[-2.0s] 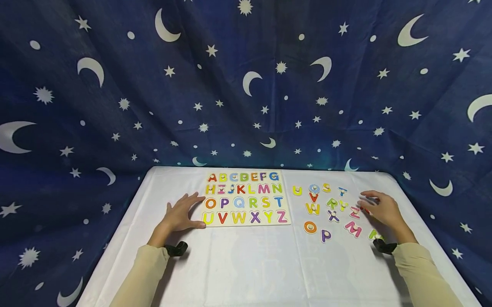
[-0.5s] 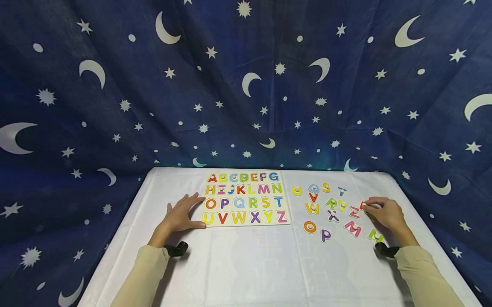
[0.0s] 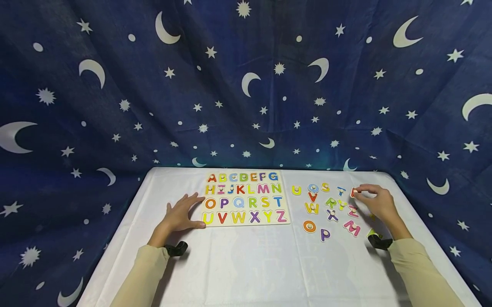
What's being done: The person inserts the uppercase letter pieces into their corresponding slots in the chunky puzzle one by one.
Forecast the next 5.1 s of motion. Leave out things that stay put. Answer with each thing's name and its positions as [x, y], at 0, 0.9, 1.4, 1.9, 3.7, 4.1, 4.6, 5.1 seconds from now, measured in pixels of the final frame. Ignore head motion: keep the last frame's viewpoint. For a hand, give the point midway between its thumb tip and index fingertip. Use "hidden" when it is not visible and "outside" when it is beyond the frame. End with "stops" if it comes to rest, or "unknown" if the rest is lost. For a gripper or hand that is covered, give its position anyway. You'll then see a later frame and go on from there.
red letter K piece: [354, 193] [310, 174] [281, 175] [255, 178] [240, 189] stops
right hand: [358, 192] [312, 175] [282, 174] [257, 179] [239, 189] [245, 184] [272, 177] [306, 180]

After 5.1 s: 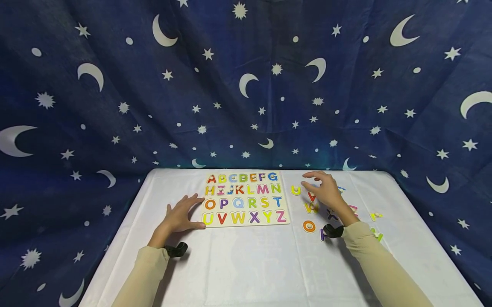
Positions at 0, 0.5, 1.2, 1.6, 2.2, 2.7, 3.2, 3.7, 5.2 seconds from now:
yellow letter L piece: [376, 216] [376, 216] [376, 216] [374, 215] [374, 216] [374, 217] [361, 206] [333, 188] [249, 188]
right hand: [305, 180] [336, 185] [370, 201] [378, 215] [382, 217] [382, 216] [366, 203] [337, 187] [252, 187]

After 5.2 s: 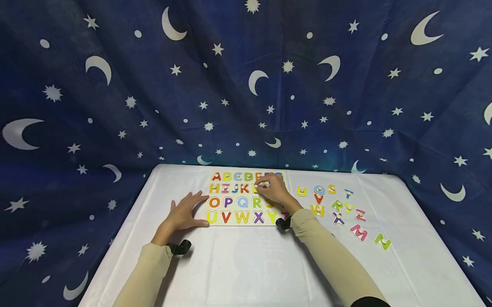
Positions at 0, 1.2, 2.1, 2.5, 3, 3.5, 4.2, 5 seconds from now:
pink letter M piece: [358, 233] [358, 233] [358, 233] [358, 233] [358, 233] [359, 230] [359, 231] [338, 207]
right hand: [257, 187] [255, 189] [273, 187] [308, 192] [347, 213] [361, 229] [365, 233] [343, 208]

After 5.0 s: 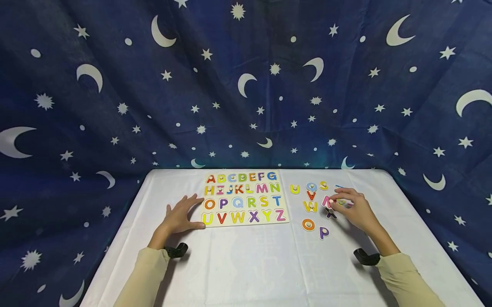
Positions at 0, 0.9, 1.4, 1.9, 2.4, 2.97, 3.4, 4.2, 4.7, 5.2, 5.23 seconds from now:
pink letter M piece: [329, 202] [279, 182] [264, 183] [262, 187] stops
right hand: [334, 202] [281, 183] [266, 182] [264, 186] [262, 187] [263, 187] [267, 184] [312, 185] [338, 193] [366, 219] [367, 221]

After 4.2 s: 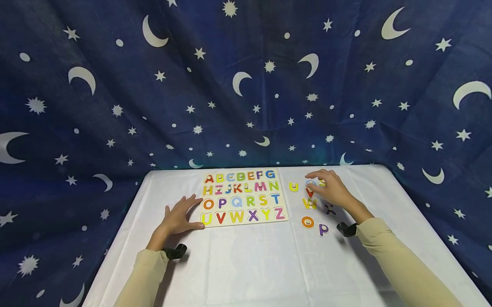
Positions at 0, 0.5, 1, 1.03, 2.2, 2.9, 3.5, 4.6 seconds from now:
green letter N piece: [372, 228] [372, 228] [372, 228] [372, 228] [372, 227] [343, 201] [299, 182] [272, 185]
right hand: [310, 182] [336, 190] [365, 216] [366, 218] [376, 230] [349, 200] [303, 183] [275, 185]

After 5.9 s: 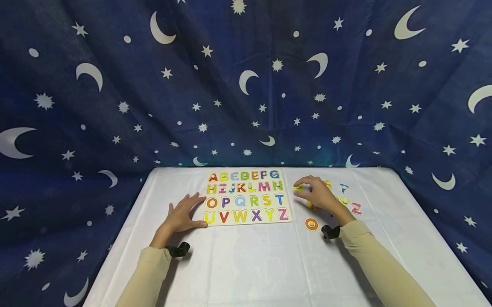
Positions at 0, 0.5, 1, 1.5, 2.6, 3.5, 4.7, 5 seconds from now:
orange letter O piece: [311, 224] [311, 224] [311, 224] [311, 224] [239, 196] [211, 201] stops
right hand: [297, 191] [311, 218] [315, 226] [315, 226] [242, 197] [214, 200] [212, 202] [218, 197]

